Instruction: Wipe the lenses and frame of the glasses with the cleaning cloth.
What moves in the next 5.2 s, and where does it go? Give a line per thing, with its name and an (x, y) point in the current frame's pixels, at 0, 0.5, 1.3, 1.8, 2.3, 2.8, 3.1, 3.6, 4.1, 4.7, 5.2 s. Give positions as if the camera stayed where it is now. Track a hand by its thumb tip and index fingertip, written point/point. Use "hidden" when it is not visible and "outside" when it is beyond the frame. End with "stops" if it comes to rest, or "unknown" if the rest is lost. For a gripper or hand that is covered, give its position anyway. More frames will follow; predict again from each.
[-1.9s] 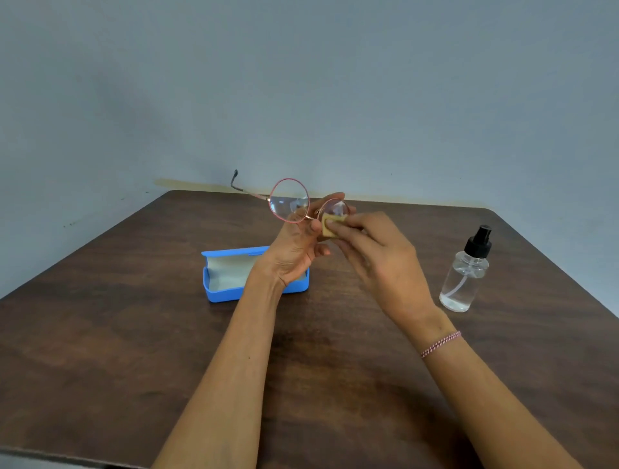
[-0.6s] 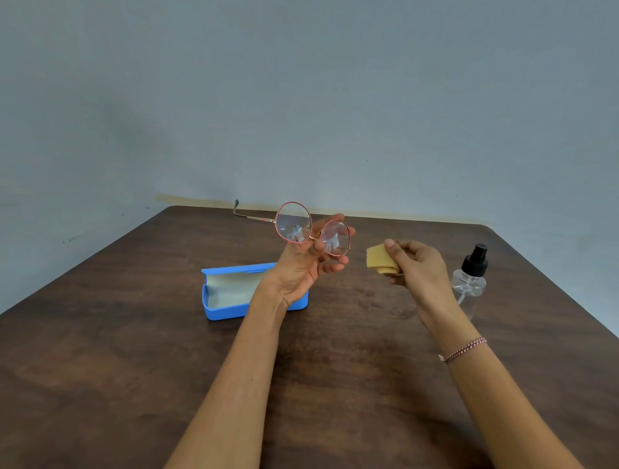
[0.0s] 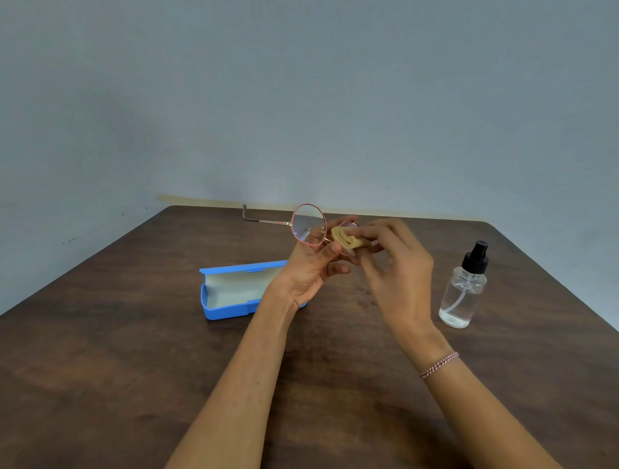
pink round-framed glasses: (324, 234) (322, 232) (323, 237) (318, 233) (308, 227) (312, 232) (322, 241) (330, 247) (341, 236) (347, 240) (337, 244)
yellow cleaning cloth: (347, 238) (346, 233) (362, 233) (353, 237) (340, 248) (359, 266) (361, 267) (365, 268) (387, 239) (394, 238) (388, 245)
left hand: (351, 243)/(358, 221) (353, 242)/(360, 218) (348, 249)/(354, 223) (344, 245)/(344, 227) (325, 230)/(330, 214) (336, 230)/(334, 219) (338, 260)/(346, 235) (344, 259)/(366, 239) (345, 228)/(368, 228) (369, 250)/(367, 237) (361, 251)/(356, 239)
right hand: (358, 246)/(352, 230) (357, 243)/(351, 220) (367, 242)/(363, 222) (361, 245)/(356, 228) (353, 251)/(343, 232) (364, 257)/(369, 237) (358, 254)/(352, 246) (359, 255)/(353, 251) (388, 233)/(416, 233) (391, 237)/(416, 231) (383, 249)/(388, 237)

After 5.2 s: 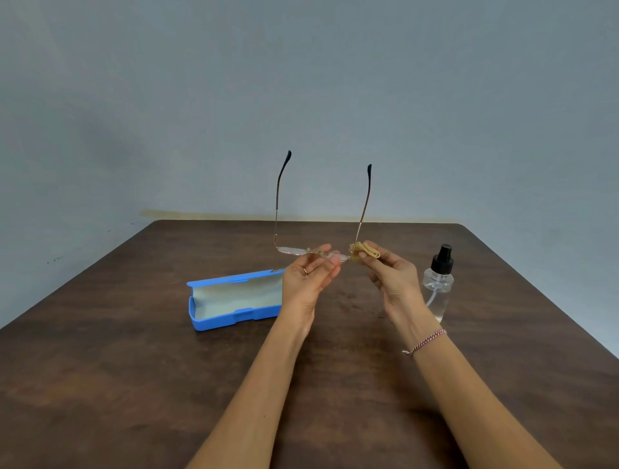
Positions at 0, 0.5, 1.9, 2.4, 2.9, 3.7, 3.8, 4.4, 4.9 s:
yellow cleaning cloth: (364, 251) (356, 248) (352, 240) (353, 241) (352, 243) (390, 213) (381, 218) (356, 236) (347, 246)
right hand: (359, 255)/(364, 244) (354, 252)/(356, 243) (359, 241)/(359, 228) (354, 244)/(360, 224) (352, 246)/(371, 232) (393, 216)/(417, 211) (383, 222)/(407, 215) (355, 239)/(378, 231) (344, 252)/(364, 236)

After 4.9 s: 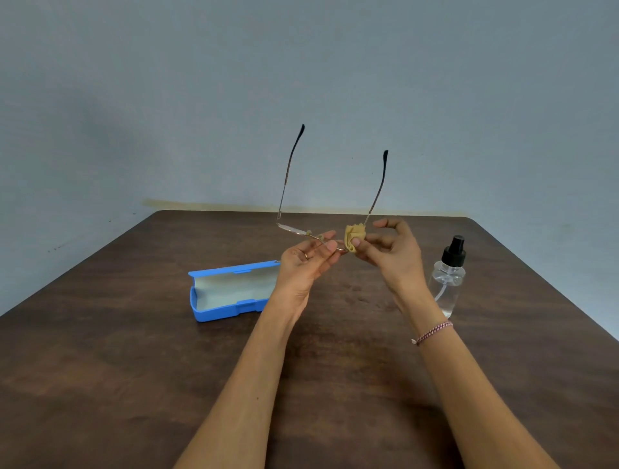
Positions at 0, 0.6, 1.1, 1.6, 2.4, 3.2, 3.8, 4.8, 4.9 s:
pink round-framed glasses: (315, 237) (330, 248) (328, 248) (325, 240) (318, 237) (336, 253) (340, 248) (367, 310) (366, 317)
yellow cleaning cloth: (354, 236) (421, 193) (404, 203) (384, 215) (358, 233) (418, 192) (431, 191) (442, 224) (443, 227)
left hand: (335, 245)/(336, 237) (350, 263)/(355, 255) (345, 264)/(350, 256) (346, 252)/(346, 242) (339, 244)/(338, 240) (351, 261)/(359, 254) (328, 239)/(333, 227) (348, 306)/(347, 295) (347, 312)/(346, 303)
right hand: (351, 241)/(373, 225) (419, 199)/(456, 190) (404, 204)/(435, 192) (384, 219)/(411, 211) (358, 237)/(380, 226) (419, 197)/(450, 193) (431, 197)/(464, 196) (442, 228)/(474, 208) (442, 232)/(470, 211)

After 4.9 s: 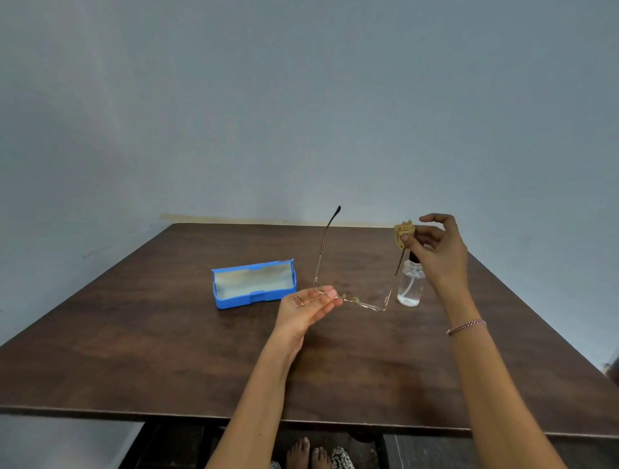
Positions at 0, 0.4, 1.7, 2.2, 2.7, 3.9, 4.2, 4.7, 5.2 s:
pink round-framed glasses: (349, 299) (345, 306) (340, 295) (342, 296) (342, 297) (355, 308) (355, 311) stops
yellow cleaning cloth: (403, 232) (379, 234) (306, 265) (310, 279) (311, 278) (325, 260) (332, 247) (356, 225) (351, 229)
left hand: (335, 294)/(335, 290) (337, 301)/(332, 294) (334, 295)/(328, 290) (334, 297)/(332, 288) (335, 298)/(333, 288) (343, 302)/(340, 296) (344, 305)/(342, 298) stops
right hand: (403, 236)/(421, 220) (379, 239)/(399, 223) (308, 269)/(324, 252) (313, 286)/(324, 269) (313, 286)/(324, 270) (327, 263)/(345, 248) (332, 251)/(357, 235) (355, 230)/(386, 216) (348, 233)/(375, 215)

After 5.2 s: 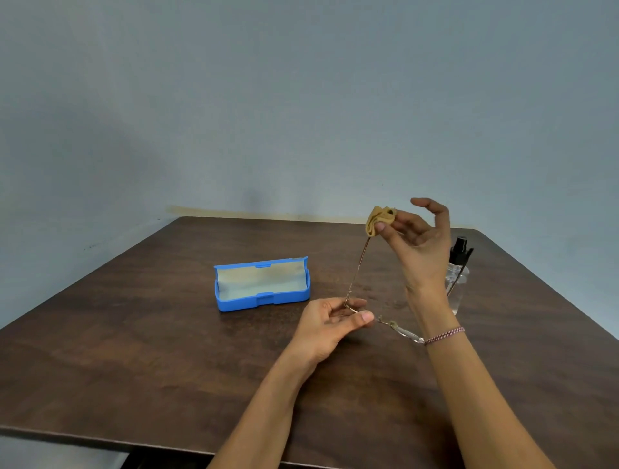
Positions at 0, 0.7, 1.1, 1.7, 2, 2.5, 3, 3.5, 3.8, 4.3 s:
pink round-framed glasses: (385, 322) (373, 303) (370, 301) (378, 313) (378, 315) (378, 315) (375, 313) (367, 302) (368, 302) (374, 301)
yellow cleaning cloth: (379, 219) (333, 279) (329, 277) (361, 234) (378, 220) (391, 210) (416, 202) (387, 314) (378, 366) (377, 362)
left hand: (370, 316)/(369, 302) (360, 302)/(354, 288) (357, 299)/(354, 287) (365, 308)/(359, 291) (367, 308)/(360, 292) (365, 308)/(359, 292) (363, 307)/(357, 293) (355, 301)/(349, 290) (351, 299)/(346, 287) (353, 291)/(354, 289)
right hand: (376, 225)/(410, 203) (335, 288)/(345, 260) (333, 289)/(343, 260) (360, 242)/(393, 224) (376, 227)/(413, 213) (389, 218)/(427, 207) (409, 209)/(449, 207) (391, 325)/(415, 293) (381, 365)/(400, 341) (418, 303)/(419, 293)

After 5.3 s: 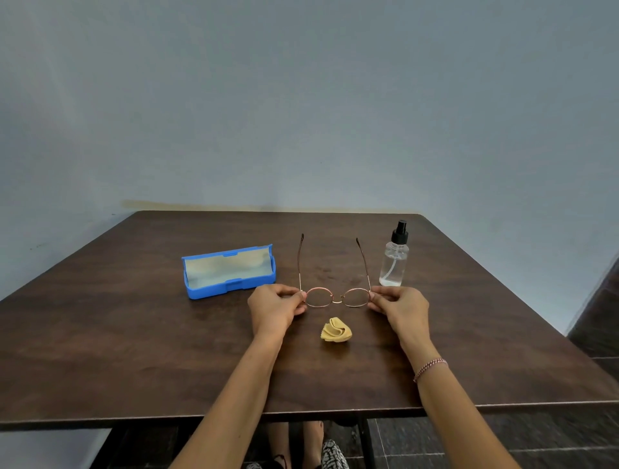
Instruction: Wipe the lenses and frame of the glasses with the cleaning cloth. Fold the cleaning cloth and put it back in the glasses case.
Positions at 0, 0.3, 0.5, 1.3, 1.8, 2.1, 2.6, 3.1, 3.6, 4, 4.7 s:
yellow cleaning cloth: (336, 331) (336, 331) (336, 331) (335, 333) (330, 324) (310, 318) (295, 311) (285, 300) (235, 268) stops
left hand: (303, 293)/(302, 290) (303, 291)/(300, 291) (304, 291)/(300, 292) (332, 321)/(329, 321) (322, 321)/(323, 310) (296, 309)/(295, 300) (274, 285)/(267, 297) (287, 311)/(294, 312) (201, 277)/(199, 283) (197, 264)/(189, 264) (201, 264)/(193, 262)
right hand: (371, 295)/(370, 290) (372, 293)/(369, 291) (374, 289)/(368, 295) (334, 321)/(342, 323) (339, 323)/(337, 302) (323, 330)/(316, 313) (304, 296)/(298, 287) (284, 258)/(284, 266) (269, 251)/(273, 253) (259, 256)/(263, 259) (264, 264)/(265, 259)

